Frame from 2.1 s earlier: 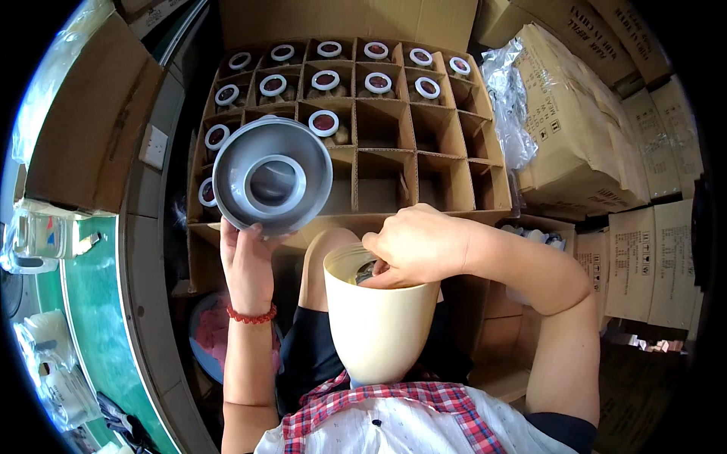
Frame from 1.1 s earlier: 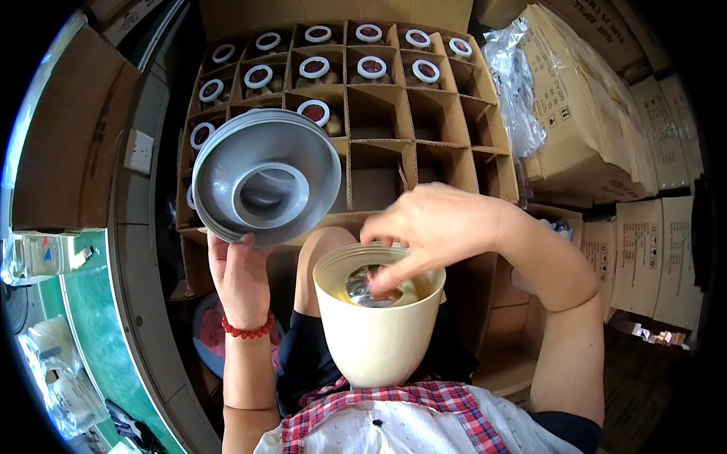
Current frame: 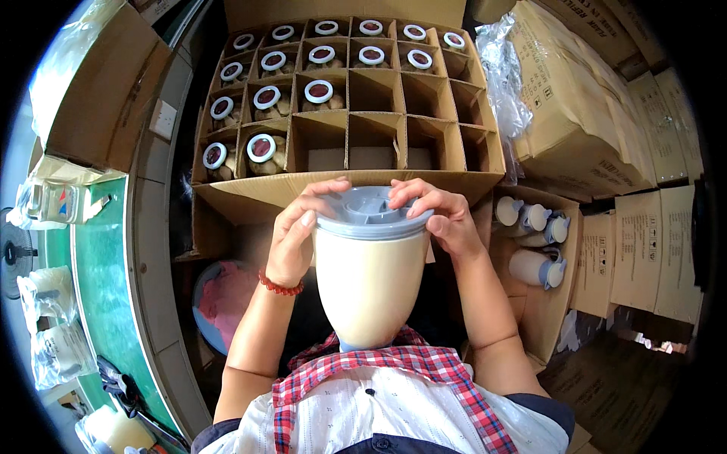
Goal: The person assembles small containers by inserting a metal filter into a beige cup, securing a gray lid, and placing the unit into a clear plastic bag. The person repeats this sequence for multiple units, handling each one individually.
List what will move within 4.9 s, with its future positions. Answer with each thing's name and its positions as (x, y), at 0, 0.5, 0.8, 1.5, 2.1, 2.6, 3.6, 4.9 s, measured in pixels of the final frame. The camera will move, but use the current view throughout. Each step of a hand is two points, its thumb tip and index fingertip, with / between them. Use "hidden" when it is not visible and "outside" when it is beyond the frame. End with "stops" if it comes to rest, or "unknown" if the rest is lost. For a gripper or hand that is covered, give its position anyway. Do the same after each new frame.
beige plastic flask body: (370, 284) (370, 284) (370, 284) (370, 284) (370, 284) (370, 284) (370, 284) (389, 340)
gray round lid: (371, 211) (357, 218) (389, 209) (332, 210) (343, 206) (340, 207) (404, 211) (444, 313)
left hand: (309, 214)/(335, 217) (304, 205)/(339, 205) (347, 243)/(359, 190) (291, 202)/(315, 212) (291, 203)/(316, 211) (286, 209)/(309, 213) (397, 228)/(399, 213) (333, 284)/(330, 275)
right hand: (429, 222)/(410, 218) (391, 249)/(381, 232) (413, 156)/(370, 163) (399, 233)/(380, 200) (396, 211)/(382, 191) (403, 195)/(380, 180) (363, 142)/(327, 160) (452, 330)/(462, 304)

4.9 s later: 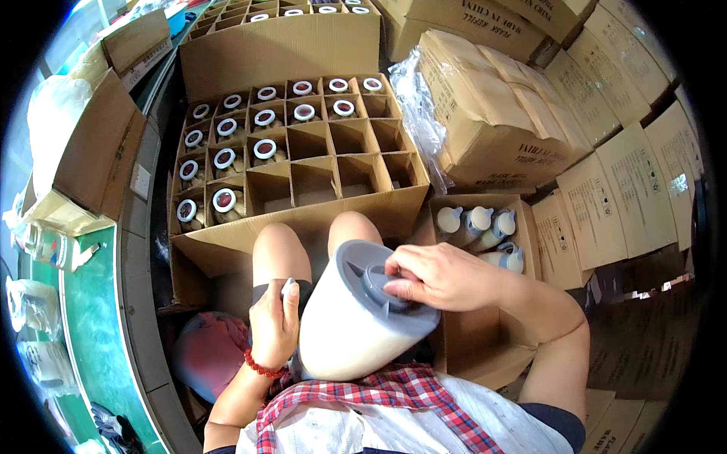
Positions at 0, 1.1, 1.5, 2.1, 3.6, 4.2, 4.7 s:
beige plastic flask body: (350, 329) (327, 276) (327, 276) (327, 276) hidden hidden (47, 384)
gray round lid: (384, 286) (324, 222) (324, 222) (324, 222) hidden hidden hidden
clear plastic bag: hidden (353, 134) (326, 180) (327, 229) hidden hidden hidden
beige plastic flask body: (498, 260) (498, 260) (498, 260) (498, 260) hidden (475, 186) (313, 297)
gray round lid: hidden hidden hidden hidden hidden (433, 148) (299, 239)
left hand: (293, 287)/(290, 285) (314, 183)/(309, 171) (252, 235)/(257, 230) (251, 321)/(255, 317) unknown
right hand: (389, 291)/(396, 275) (341, 150)/(335, 156) (371, 236)/(375, 232) (376, 334)/(377, 329) (501, 218)/(510, 213) (518, 226)/(501, 222) (375, 275)/(373, 254)

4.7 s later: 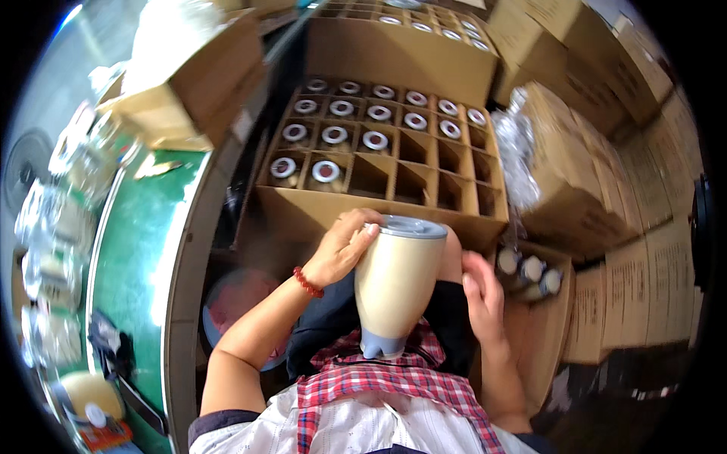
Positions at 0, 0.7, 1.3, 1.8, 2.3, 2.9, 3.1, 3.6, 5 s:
beige plastic flask body: (396, 284) (427, 263) stops
gray round lid: (408, 227) (413, 222) (445, 218) (434, 219) (433, 215) (429, 183) (407, 148) (388, 143) (401, 150)
left hand: (374, 230)/(381, 221) (464, 280)/(460, 206) (438, 242)/(447, 194) (431, 209)/(437, 180) (381, 181)/(406, 188) (403, 170)/(411, 169) (394, 152)/(401, 152) (386, 163)/(387, 156) (395, 163)/(392, 154)
right hand: (458, 281)/(461, 263) (414, 191)/(402, 192) (448, 198)/(432, 178) (440, 180)/(423, 173) (467, 187)/(434, 177) (454, 150)/(423, 167) (449, 133)/(418, 155) (422, 175)/(424, 119) (413, 171)/(417, 138)

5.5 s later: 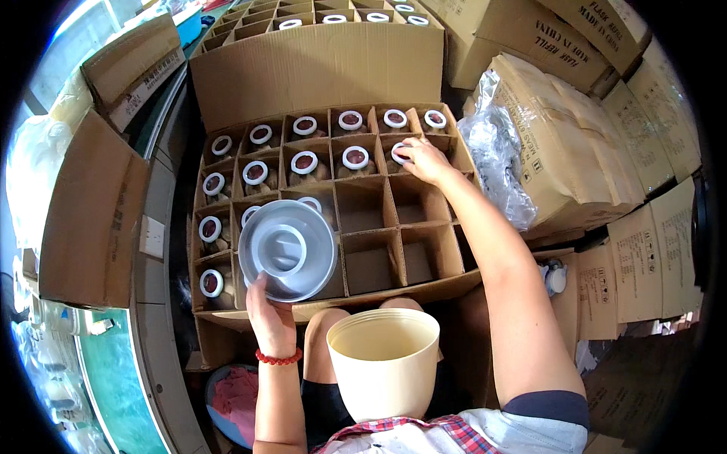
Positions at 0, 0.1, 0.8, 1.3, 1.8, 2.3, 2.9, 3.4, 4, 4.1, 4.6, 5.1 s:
gray round lid: (287, 251) (286, 254) (244, 240) (255, 234) (244, 242) (257, 256) (255, 297) (294, 268) (382, 348) (386, 352) (393, 360) (392, 371)
silver flask liner: (401, 157) (398, 156) (404, 146) (347, 237) (345, 247) (367, 280) (382, 369) (381, 359) hidden hidden hidden hidden
left hand: (258, 274)/(265, 265) (257, 277)/(264, 266) (281, 246)/(315, 230) (295, 227)/(337, 204) (287, 242)/(328, 219) (308, 272)/(333, 245) (287, 308)/(332, 278) (274, 304)/(281, 282) (321, 356)/(348, 341) (324, 362)/(350, 350) (334, 369)/(359, 364) (371, 388)/(376, 367)
right hand: (405, 163)/(397, 149) (405, 165)/(394, 152) (414, 147)/(414, 138) (390, 290)/(365, 277) (390, 239)/(388, 186) (388, 232)/(367, 231) (416, 373)/(384, 346) (392, 281)/(380, 258) (435, 345)/(419, 340) (443, 351)/(425, 346) (452, 366)/(426, 356) (436, 381)/(410, 353)

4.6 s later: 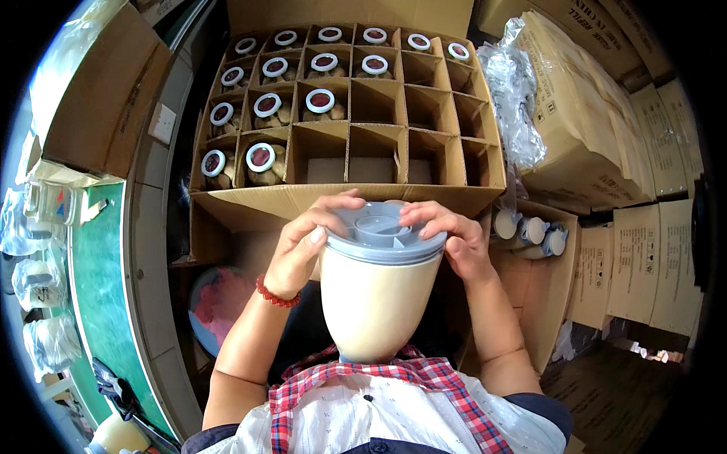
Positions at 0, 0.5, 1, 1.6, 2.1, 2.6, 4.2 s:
gray round lid: (383, 230) (381, 233) (365, 234) (368, 227) (360, 220) (358, 204) (398, 225)
left hand: (319, 229)/(347, 234) (355, 249)/(363, 231) (305, 216)/(333, 228) (314, 225)/(340, 240) (294, 180)/(341, 208) (311, 160)/(329, 154) (356, 230)/(369, 225)
right hand: (446, 250)/(419, 238) (427, 250)/(403, 217) (425, 230)/(401, 193) (436, 172)/(401, 174) (415, 157)/(378, 163) (431, 161)/(390, 158) (407, 161)/(367, 173)

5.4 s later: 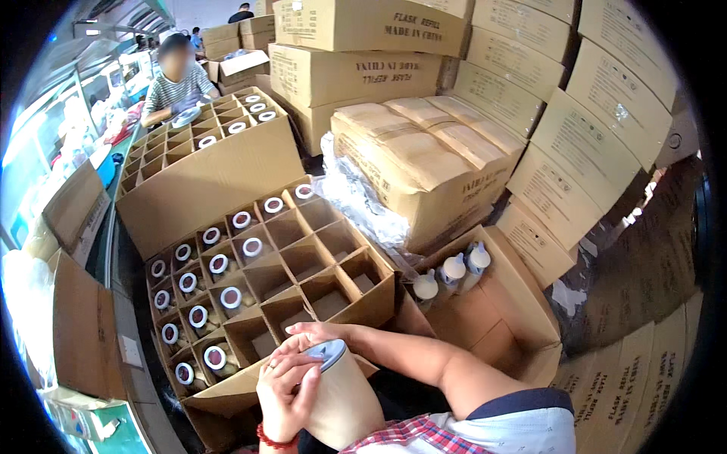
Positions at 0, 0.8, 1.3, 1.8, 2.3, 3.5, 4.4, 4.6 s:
beige plastic flask body: (343, 406) (343, 406) (343, 406) (343, 406) (342, 427) (338, 415) (333, 402) (333, 402)
gray round lid: (323, 355) (309, 380) (320, 376) (317, 372) (329, 385) (324, 367) (306, 355) (306, 355)
clear plastic bag: hidden hidden hidden hidden hidden hidden (314, 298) (287, 314)
left hand: (313, 375)/(314, 366) (262, 399)/(281, 395) (315, 390)/(316, 382) (291, 387)/(296, 377) (245, 386)/(260, 379) (282, 422)/(278, 419) (270, 294)/(260, 287) (257, 331)/(261, 324)
right hand: (286, 332)/(273, 362) (303, 348)/(300, 353) (275, 352)/(265, 375) (277, 336)/(265, 358) (316, 381)/(311, 373) (356, 337)/(354, 333) (319, 287)/(327, 276) (326, 318)/(327, 309)

